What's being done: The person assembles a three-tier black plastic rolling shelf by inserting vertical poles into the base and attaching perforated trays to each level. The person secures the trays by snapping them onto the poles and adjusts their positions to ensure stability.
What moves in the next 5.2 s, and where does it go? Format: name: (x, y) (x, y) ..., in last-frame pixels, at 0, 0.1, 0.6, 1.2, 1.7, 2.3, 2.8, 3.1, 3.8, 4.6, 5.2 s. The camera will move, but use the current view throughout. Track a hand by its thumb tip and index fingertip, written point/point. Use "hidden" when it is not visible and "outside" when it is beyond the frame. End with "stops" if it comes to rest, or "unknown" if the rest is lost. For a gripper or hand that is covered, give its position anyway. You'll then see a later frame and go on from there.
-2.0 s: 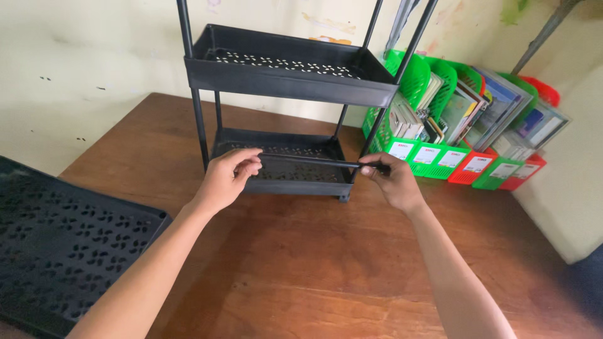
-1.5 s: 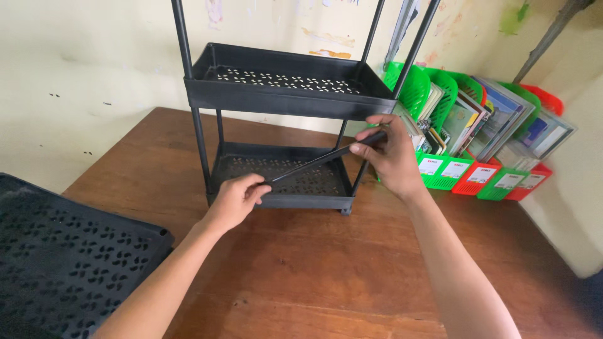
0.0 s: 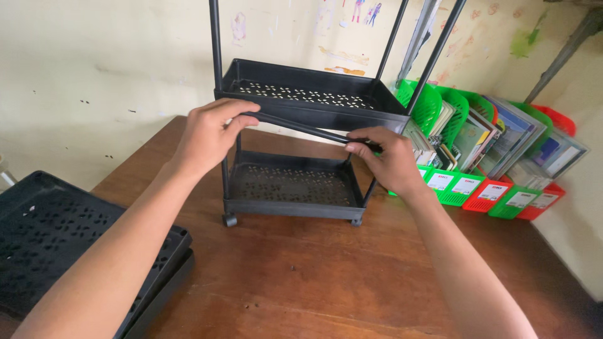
black plastic pole: (306, 129) (302, 124) (314, 114) (334, 112) (376, 31) (305, 63) (245, 62) (250, 58) outside (246, 60) (322, 127)
black rolling shelf frame: (306, 113) (306, 113) (311, 113) (314, 111) (310, 116) (316, 114) (298, 105) (297, 102) (294, 106) stops
left hand: (252, 117)/(255, 106) (234, 113)/(237, 102) (233, 99)/(238, 91) (266, 93)/(265, 91) (287, 93)/(295, 99) (290, 110)/(279, 101) (245, 86)/(239, 86) (247, 81)/(222, 81) (253, 64)/(238, 79) (203, 59)/(189, 66) (273, 89)/(258, 94)
right hand: (350, 147)/(353, 134) (369, 144)/(371, 133) (408, 115)/(428, 107) (400, 122)/(405, 111) (339, 165)/(348, 125) (367, 124)/(361, 113) (338, 120)/(356, 96) (332, 116)/(351, 97) (321, 123)/(323, 102) (373, 110)/(371, 107) (358, 113)/(362, 117)

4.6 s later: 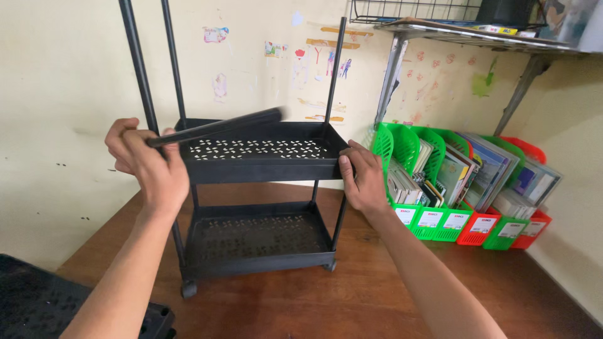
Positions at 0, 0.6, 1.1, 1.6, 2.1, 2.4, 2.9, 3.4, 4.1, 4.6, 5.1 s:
black plastic pole: (215, 127) (295, 180) (376, 147) (394, 72) (374, 71) (368, 73) (363, 74) (362, 75) (359, 82) (363, 64) (357, 78)
black rolling shelf frame: (259, 168) (261, 165) (258, 163) (259, 160) (259, 161) (258, 161) (255, 162) (253, 161) stops
left hand: (173, 130)/(158, 139) (244, 149)/(230, 155) (304, 159)/(295, 153) (339, 176)/(340, 159) (345, 176)/(338, 162) (345, 175)/(341, 163) (346, 173)/(339, 165) (343, 170)/(339, 165) (338, 171)/(337, 166) (351, 168)/(335, 170) (349, 165)/(333, 161)
right hand: (343, 160)/(342, 156) (329, 164)/(334, 168) (329, 150)/(325, 130) (382, 67)/(384, 109) (351, 88)/(367, 114) (348, 90)/(361, 113) (342, 99)/(364, 117) (347, 92)/(343, 118) (342, 98)/(339, 121) (348, 50)/(342, 74) (338, 64)/(354, 83)

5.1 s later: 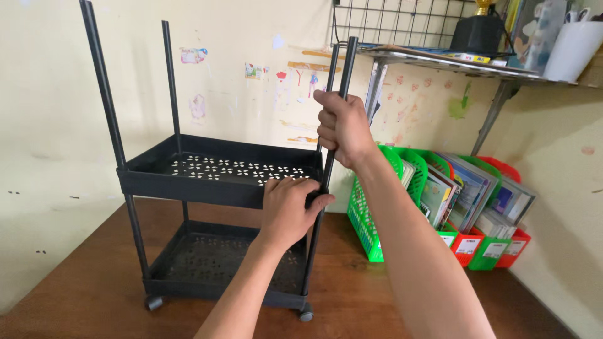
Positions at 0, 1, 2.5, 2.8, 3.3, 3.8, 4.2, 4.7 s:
black plastic pole: (340, 108) (332, 104) (336, 113) (337, 109) (339, 113) (339, 114) (328, 103) (317, 107)
black rolling shelf frame: (231, 190) (232, 182) (231, 187) (227, 188) (228, 187) (214, 196) (207, 188) (208, 183)
left hand: (334, 194)/(318, 190) (327, 198)/(309, 194) (324, 201)/(307, 194) (328, 199)/(310, 194) (326, 198)/(307, 193) (327, 197)/(309, 189) (302, 197)/(292, 188) (294, 193)/(289, 190)
right hand: (321, 94)/(337, 113) (318, 85)/(317, 114) (352, 19)/(340, 70) (353, 13)/(346, 64) (353, 14)/(333, 71) (360, 42)/(334, 73) (307, 120)/(309, 151) (298, 124)/(299, 149)

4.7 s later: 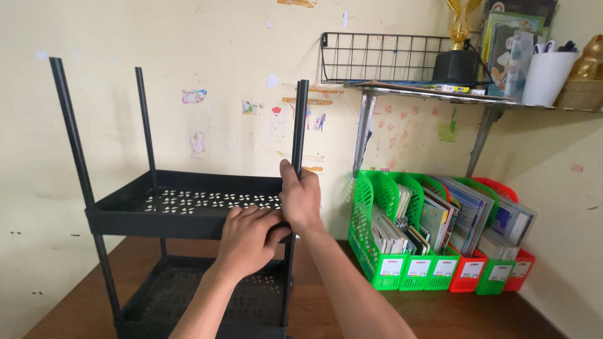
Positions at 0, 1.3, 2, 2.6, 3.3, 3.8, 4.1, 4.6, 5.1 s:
black plastic pole: (298, 151) (294, 141) (262, 141) (217, 135) (175, 123) stops
black rolling shelf frame: (200, 223) (213, 218) (243, 210) (268, 209) (243, 208) (240, 208) (252, 216) (255, 209) (258, 210)
left hand: (285, 228)/(280, 226) (299, 140)/(304, 152) (260, 142)/(269, 158) (226, 180)/(232, 184) (236, 208)/(230, 188) (183, 176)/(188, 202) (174, 172)/(174, 201) (174, 184)/(174, 191) (172, 193)/(177, 192)
right hand: (285, 162)/(288, 185) (315, 171)/(313, 179) (316, 187)/(318, 181) (322, 201)/(312, 194) (252, 233)/(258, 207) (297, 199)/(301, 181) (319, 191)/(347, 168) (336, 193)/(329, 188) (335, 198)/(328, 194)

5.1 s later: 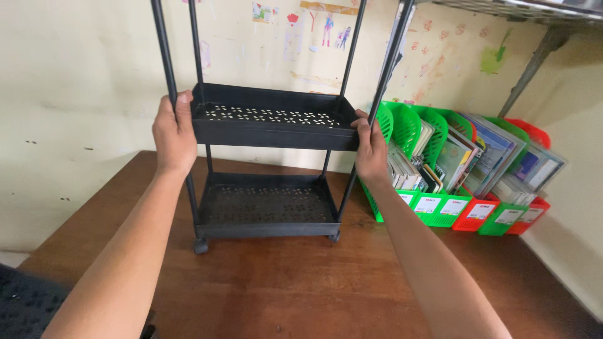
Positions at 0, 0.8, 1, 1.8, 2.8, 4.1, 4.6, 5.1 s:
black rolling shelf frame: (273, 135) (248, 142) stops
black perforated tray: (33, 306) (33, 306) (33, 306) (115, 271) (100, 266) (160, 240) (157, 246) (187, 215)
left hand: (184, 98)/(189, 99) (121, 239)/(105, 203) (69, 282)/(55, 245) outside outside outside outside/(64, 335) outside
right hand: (364, 119)/(356, 116) (253, 208)/(244, 182) (179, 239)/(167, 219) outside/(18, 337) (118, 305)/(105, 303) (237, 293)/(235, 275) (236, 292)/(235, 280) (304, 263)/(310, 247)

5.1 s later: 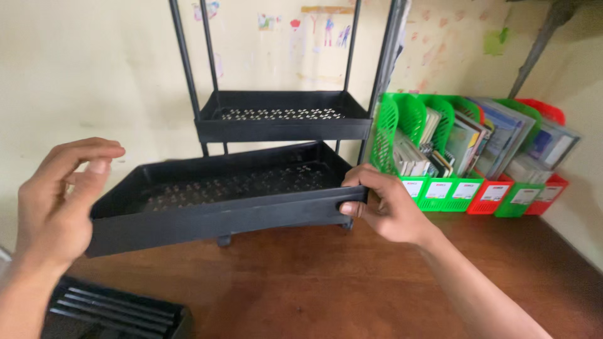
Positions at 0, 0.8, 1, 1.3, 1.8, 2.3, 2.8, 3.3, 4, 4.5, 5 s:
black perforated tray: (226, 196) outside outside outside outside outside outside outside outside outside outside
left hand: (105, 159)/(115, 155) outside outside outside outside outside outside outside outside outside outside
right hand: (342, 209)/(347, 195) (447, 17)/outside outside outside outside outside outside outside outside outside outside

